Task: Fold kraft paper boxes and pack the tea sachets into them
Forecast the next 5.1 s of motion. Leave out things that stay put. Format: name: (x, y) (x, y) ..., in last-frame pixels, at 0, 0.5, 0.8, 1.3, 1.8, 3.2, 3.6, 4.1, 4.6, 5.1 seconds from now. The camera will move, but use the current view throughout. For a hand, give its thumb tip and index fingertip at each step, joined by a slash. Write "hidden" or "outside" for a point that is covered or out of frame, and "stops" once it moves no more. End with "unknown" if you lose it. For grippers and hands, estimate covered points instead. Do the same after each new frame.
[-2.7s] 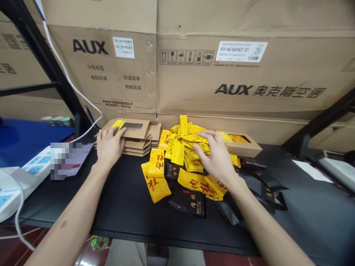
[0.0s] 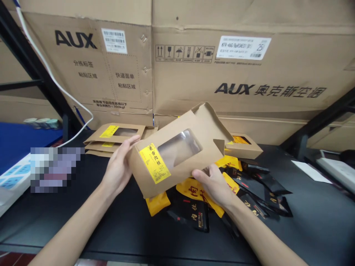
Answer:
kraft window box with yellow label: (177, 151) (180, 154) (178, 148) (175, 146) (176, 148) (170, 148) (174, 146) stops
left hand: (131, 137)/(139, 136) (153, 154)/(153, 144) (146, 156)/(152, 140) (150, 163)/(154, 141) (153, 162)/(159, 148) (149, 157)/(153, 144) (158, 172)/(155, 142) (158, 173)/(155, 146) stops
right hand: (190, 170)/(183, 157) (208, 147)/(208, 141) (202, 154)/(201, 142) (193, 171)/(196, 141) (186, 173)/(197, 146) (188, 177)/(182, 158) (191, 171)/(188, 170) (191, 171)/(186, 170) (193, 172)/(192, 171) (188, 171)/(191, 170)

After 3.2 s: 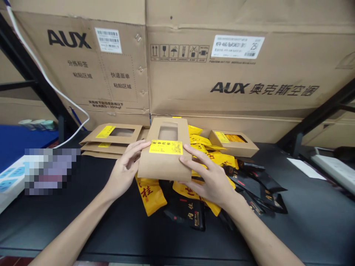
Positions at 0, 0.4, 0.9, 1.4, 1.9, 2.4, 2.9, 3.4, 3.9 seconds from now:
kraft window box with yellow label: (166, 148) (170, 145) (169, 145) (170, 148) (170, 147) (170, 142) (102, 139) (83, 168) (87, 168)
left hand: (145, 156)/(149, 144) (154, 172)/(151, 142) (154, 172)/(151, 145) (153, 171)/(151, 146) (154, 170)/(151, 145) (153, 168)/(148, 144) (112, 169)/(97, 160) (101, 196)/(86, 183) (98, 199)/(86, 182)
right hand: (185, 176)/(178, 158) (188, 170)/(184, 169) (188, 170)/(183, 169) (189, 171)/(188, 170) (184, 170)/(187, 169) (182, 168)/(185, 155) (188, 169)/(183, 161) (218, 148)/(220, 142) (221, 151)/(218, 148)

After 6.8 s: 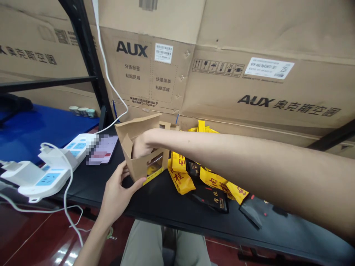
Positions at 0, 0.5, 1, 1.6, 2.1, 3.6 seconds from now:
kraft window box with yellow label: (144, 150) (146, 151) (147, 152) (139, 152) (136, 152) (134, 151)
yellow tea sachet: hidden (156, 165) (155, 166) (149, 169) (145, 170) (145, 169)
yellow tea sachet: (214, 150) (214, 150) (214, 150) (214, 150) (214, 150) (234, 152)

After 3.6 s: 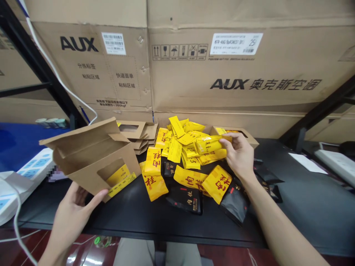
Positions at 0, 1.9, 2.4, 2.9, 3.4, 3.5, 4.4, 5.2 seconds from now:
kraft window box with yellow label: (95, 160) (112, 161) (112, 160) (109, 159) (106, 161) (105, 160) stops
yellow tea sachet: (212, 143) (114, 176) (124, 172) (123, 172) (122, 173) (122, 173) (120, 176) (120, 175)
yellow tea sachet: (194, 136) (194, 136) (194, 136) (187, 135) (196, 130) (205, 128) (206, 136) (204, 138)
right hand: (221, 139)/(222, 136) (44, 160)/(67, 153) (80, 144)/(86, 153) (180, 146)/(182, 143) (204, 127)/(204, 126) (213, 127)/(215, 127) (217, 139)/(221, 138) (214, 140)/(218, 139)

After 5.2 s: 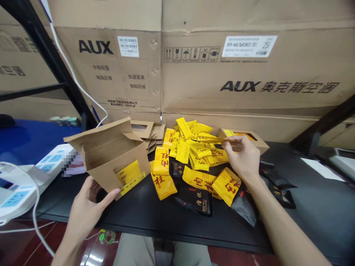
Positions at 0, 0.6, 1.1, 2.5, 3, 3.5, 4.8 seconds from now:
kraft window box with yellow label: (114, 159) (114, 160) (117, 159) (124, 158) (123, 160) (121, 159) (117, 160)
yellow tea sachet: (212, 140) (211, 141) (197, 123) (122, 173) (129, 172) stops
yellow tea sachet: (184, 128) (184, 128) (184, 128) (184, 128) (184, 128) hidden (222, 136)
right hand: (224, 142)/(227, 141) (225, 142)/(227, 142) (214, 122)/(222, 119) (104, 194)/(115, 188) (98, 128)/(100, 143) unknown

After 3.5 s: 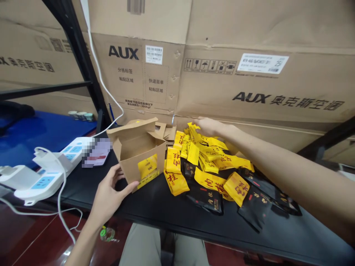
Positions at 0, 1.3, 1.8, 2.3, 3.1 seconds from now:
kraft window box with yellow label: (139, 155) (134, 155) (132, 155) (131, 155) (134, 154)
yellow tea sachet: hidden (232, 142) (234, 151) (247, 145) (220, 140)

